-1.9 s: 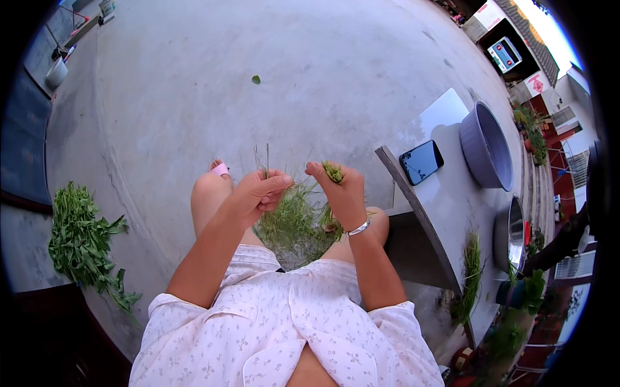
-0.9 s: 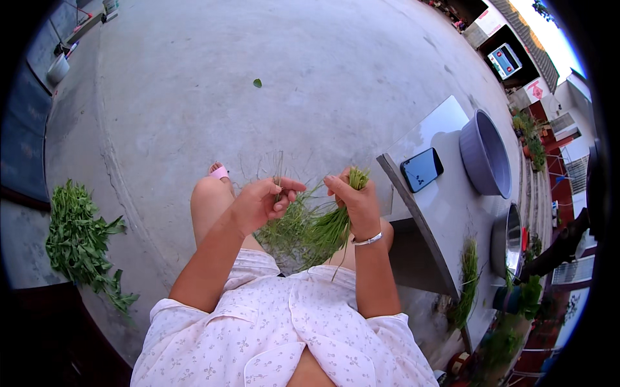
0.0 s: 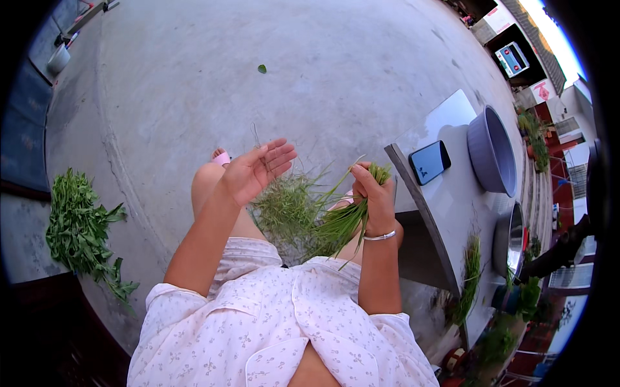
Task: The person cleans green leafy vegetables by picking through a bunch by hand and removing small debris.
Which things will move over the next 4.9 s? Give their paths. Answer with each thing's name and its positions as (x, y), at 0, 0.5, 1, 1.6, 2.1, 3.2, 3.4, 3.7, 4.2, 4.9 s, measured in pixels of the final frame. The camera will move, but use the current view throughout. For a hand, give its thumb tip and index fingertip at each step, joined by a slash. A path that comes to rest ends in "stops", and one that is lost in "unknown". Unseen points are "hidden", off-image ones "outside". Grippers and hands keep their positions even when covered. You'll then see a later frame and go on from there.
bunch of green chives: (349, 215) (347, 220) (335, 218) (332, 206) (363, 208) (327, 208) (329, 205) (328, 205) (333, 206) (346, 188)
left hand: (266, 143)/(285, 140) (294, 184)/(288, 175) (306, 196)/(308, 197) (302, 189)/(302, 190) (284, 189)/(283, 191) (303, 182)/(304, 186) (304, 182)/(304, 186) (301, 182)/(301, 184) (302, 182)/(301, 187) (300, 183)/(295, 189)
right hand: (356, 165)/(354, 165) (352, 172)/(350, 175) (327, 177)/(325, 176) (317, 186)/(319, 183) (375, 159)/(369, 159) (313, 180)/(310, 182) (314, 179)/(310, 179) (315, 176)/(314, 177) (325, 174)/(322, 176) (330, 167)/(330, 163)

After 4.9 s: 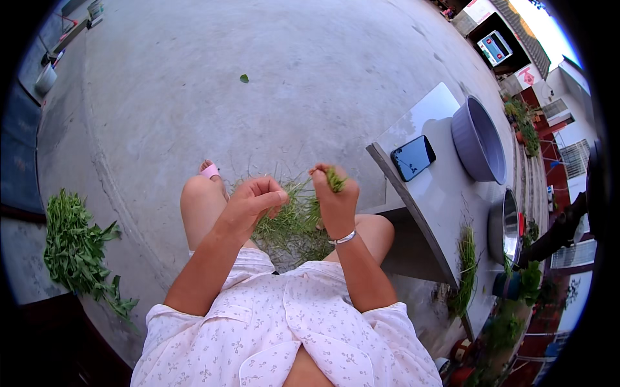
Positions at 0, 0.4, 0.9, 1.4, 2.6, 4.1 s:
bunch of green chives: (329, 192) (327, 193) (355, 182) (319, 169) (299, 204) (261, 179)
left hand: (284, 190)/(279, 196) (283, 180)/(285, 188) (249, 181)/(250, 191) (294, 240)/(311, 240) (284, 196)/(316, 204) (271, 193)/(270, 200)
right hand: (312, 172)/(312, 168) (308, 167)/(305, 165) (397, 130)/(390, 147) (304, 155)/(321, 162) (266, 239)/(279, 225) (281, 191)/(277, 192)

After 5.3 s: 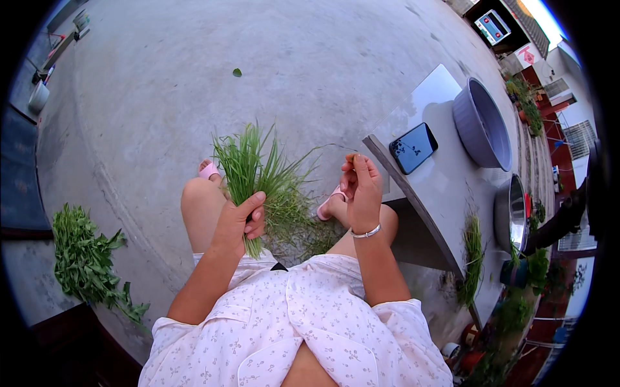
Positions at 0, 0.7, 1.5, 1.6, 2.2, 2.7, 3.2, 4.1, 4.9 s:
bunch of green chives: (248, 182) (240, 177) (242, 177) (241, 177) (239, 175) (240, 174) (250, 176) (260, 182) (268, 180)
left hand: (262, 192)/(255, 202) (255, 189)/(248, 198) (255, 189)/(248, 198) (253, 188)/(246, 197) (253, 190)/(247, 195) (257, 193)/(254, 193) (264, 200)/(263, 200) (271, 202)/(268, 209) (277, 201)/(273, 209)
right hand: (357, 155)/(346, 157) (315, 172)/(318, 171) (324, 149)/(322, 150) (330, 153)/(328, 156) (304, 176)/(298, 175) (312, 185)/(308, 179) (333, 157)/(333, 152) (329, 137)/(316, 142) (279, 173)/(285, 169)

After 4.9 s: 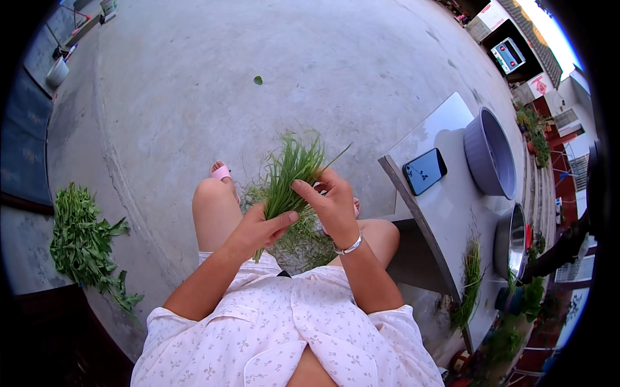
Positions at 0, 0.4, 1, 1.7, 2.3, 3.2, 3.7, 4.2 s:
bunch of green chives: (286, 187) (272, 186) (269, 186) (260, 179) (266, 178) (263, 174) (264, 176) (268, 178)
left hand: (292, 208)/(287, 215) (277, 193)/(281, 202) (271, 189)/(278, 196) (268, 188)/(272, 191) (271, 195)/(278, 196) (264, 196)/(271, 200) (266, 199)/(274, 201) (268, 205)/(276, 205)
right hand: (298, 182)/(304, 179) (303, 192)/(301, 177) (339, 178)/(329, 175) (322, 213)/(320, 207) (352, 199)/(349, 204) (344, 183)/(336, 176) (330, 180)/(325, 184) (359, 176)/(354, 182)

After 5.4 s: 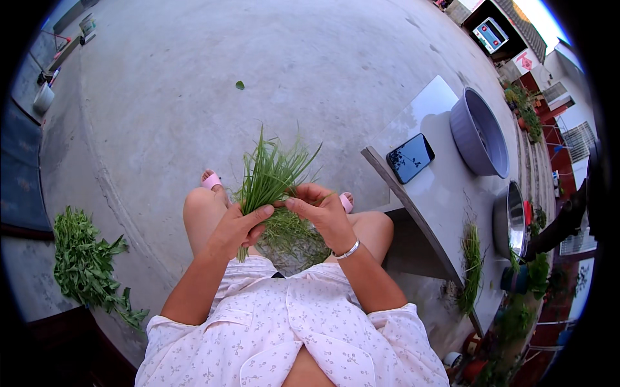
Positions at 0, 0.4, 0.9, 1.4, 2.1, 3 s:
bunch of green chives: (263, 186) (260, 188) (261, 186) (267, 189) (272, 197) (278, 201)
left hand: (269, 204)/(276, 206) (266, 204)/(274, 204) (265, 205)/(272, 205) (271, 210)/(278, 209) (277, 219)/(284, 213) (287, 220)/(297, 213)
right hand: (291, 198)/(287, 193) (301, 193)/(295, 192) (315, 184)/(304, 182) (324, 179)/(313, 181) (308, 205)/(308, 183) (307, 169)/(299, 174)

